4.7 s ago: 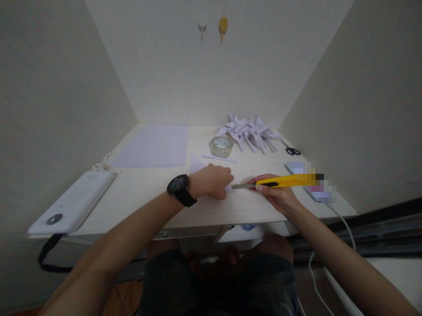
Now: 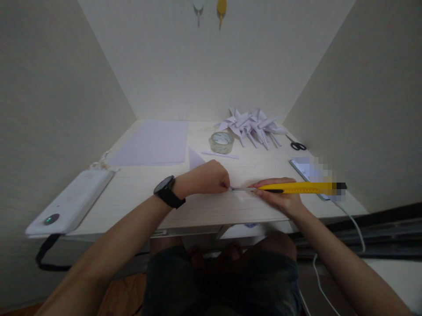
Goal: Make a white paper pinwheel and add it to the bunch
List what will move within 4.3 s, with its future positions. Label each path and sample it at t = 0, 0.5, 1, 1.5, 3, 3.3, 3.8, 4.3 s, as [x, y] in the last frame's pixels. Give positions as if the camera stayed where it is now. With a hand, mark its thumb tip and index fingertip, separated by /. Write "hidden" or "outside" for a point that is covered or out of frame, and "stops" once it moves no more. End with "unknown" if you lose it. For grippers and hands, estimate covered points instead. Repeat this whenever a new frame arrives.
yellow utility knife: [293, 188] [294, 188] [295, 190] [295, 189] [289, 180] [296, 175] [289, 182] [288, 184]
folded white paper triangle: hidden [196, 161] [195, 161] [194, 165] [200, 193] [201, 196] [217, 192] [217, 191]
right hand: [256, 191]/[253, 189] [256, 191]/[253, 189] [255, 191]/[253, 189] [255, 192]/[252, 190] [254, 190]/[252, 183] [268, 181]/[266, 173] [259, 184]/[258, 177] [256, 188]/[255, 181]

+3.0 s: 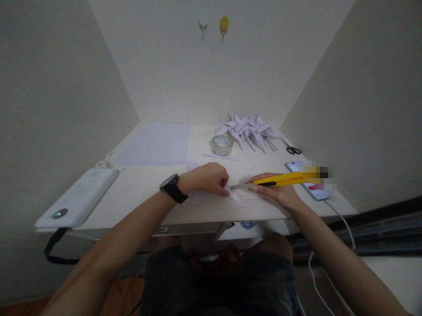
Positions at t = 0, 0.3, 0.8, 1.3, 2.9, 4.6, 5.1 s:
yellow utility knife: [284, 180] [291, 175] [284, 181] [283, 183] [292, 192] hidden [293, 183]
folded white paper triangle: [201, 192] [202, 195] [217, 192] [217, 190] [222, 200] [221, 203] [221, 198]
left hand: [227, 191]/[221, 189] [214, 186]/[217, 187] [218, 176]/[217, 174] [218, 176]/[215, 169] [226, 191]/[229, 184] [225, 189]/[224, 185] [228, 187]/[229, 188]
right hand: [252, 189]/[251, 183] [265, 180]/[263, 173] [256, 183]/[256, 177] [254, 187]/[253, 181] [262, 195]/[260, 188] unknown

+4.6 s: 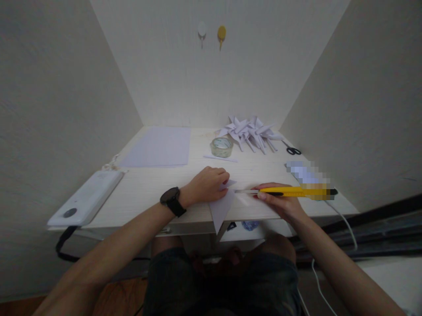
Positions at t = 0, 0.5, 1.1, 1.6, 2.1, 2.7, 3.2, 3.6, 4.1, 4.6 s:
folded white paper triangle: [222, 203] [221, 198] [222, 200] [222, 201] [222, 200] [221, 200] [224, 198] stops
left hand: [225, 189]/[223, 185] [227, 187]/[229, 188] [228, 188]/[230, 191] [227, 188]/[230, 191] [228, 188]/[231, 191] [227, 188]/[230, 187] [229, 190]/[233, 183] [231, 187]/[234, 182] stops

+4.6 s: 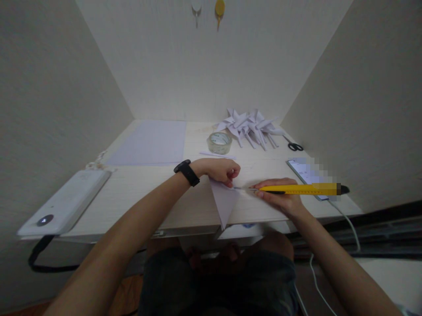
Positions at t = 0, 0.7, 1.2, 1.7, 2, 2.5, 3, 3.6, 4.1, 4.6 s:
yellow utility knife: [295, 190] [300, 200] [306, 193] [297, 192] [297, 194] [296, 194] [299, 192] [299, 192] [301, 198] [302, 194]
folded white paper triangle: [224, 197] [218, 199] [221, 199] [221, 196] [219, 195] [219, 190] [223, 187] [221, 189] stops
left hand: [229, 188]/[230, 179] [227, 188]/[229, 180] [228, 187]/[230, 180] [224, 178]/[227, 171] [214, 185]/[206, 169] [225, 191]/[212, 159] [225, 184]/[231, 179] [228, 195]/[232, 186] [228, 193]/[231, 188] [229, 188]/[230, 186]
right hand: [257, 193]/[255, 190] [253, 201]/[249, 195] [264, 193]/[261, 185] [262, 196]/[258, 189] [261, 197]/[258, 191] [260, 197]/[257, 191] [263, 196]/[261, 187] [264, 197]/[260, 189] [260, 200]/[258, 194] [266, 197]/[262, 189]

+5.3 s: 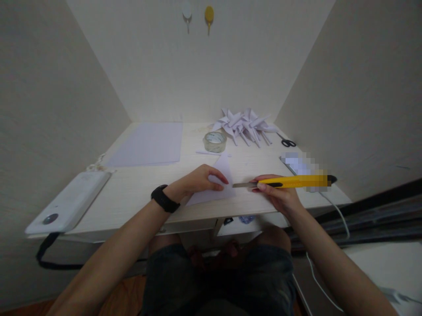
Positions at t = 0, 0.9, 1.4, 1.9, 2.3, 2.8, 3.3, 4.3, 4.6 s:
yellow utility knife: [289, 182] [290, 190] [290, 190] [291, 194] stops
right hand: [258, 186]/[256, 180] [253, 195]/[251, 189] [253, 196]/[251, 190] [251, 196]/[249, 193] stops

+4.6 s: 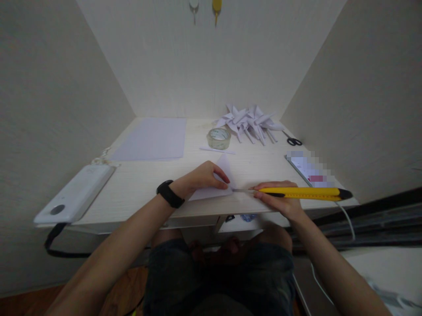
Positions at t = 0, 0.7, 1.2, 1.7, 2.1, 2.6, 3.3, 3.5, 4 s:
yellow utility knife: [296, 193] [303, 193] [312, 181] [299, 183] [299, 182] [308, 181] stops
folded white paper triangle: [216, 188] [218, 186] [223, 174] [216, 159] [223, 175] [235, 182] [231, 172] [233, 174] [236, 178]
left hand: [227, 189]/[228, 184] [228, 187]/[229, 183] [226, 173]/[233, 167] [223, 176]/[224, 165] [223, 188]/[222, 189] [228, 188]/[237, 180] [227, 181]/[228, 174] [228, 182]/[228, 177] [233, 182]/[233, 182]
right hand: [255, 193]/[254, 192] [254, 191]/[252, 187] [280, 176]/[278, 171] [270, 181]/[270, 176] [269, 178]/[270, 174] [285, 170]/[285, 168] [285, 170]/[286, 169] [285, 171]/[286, 169] [276, 175]/[277, 171]

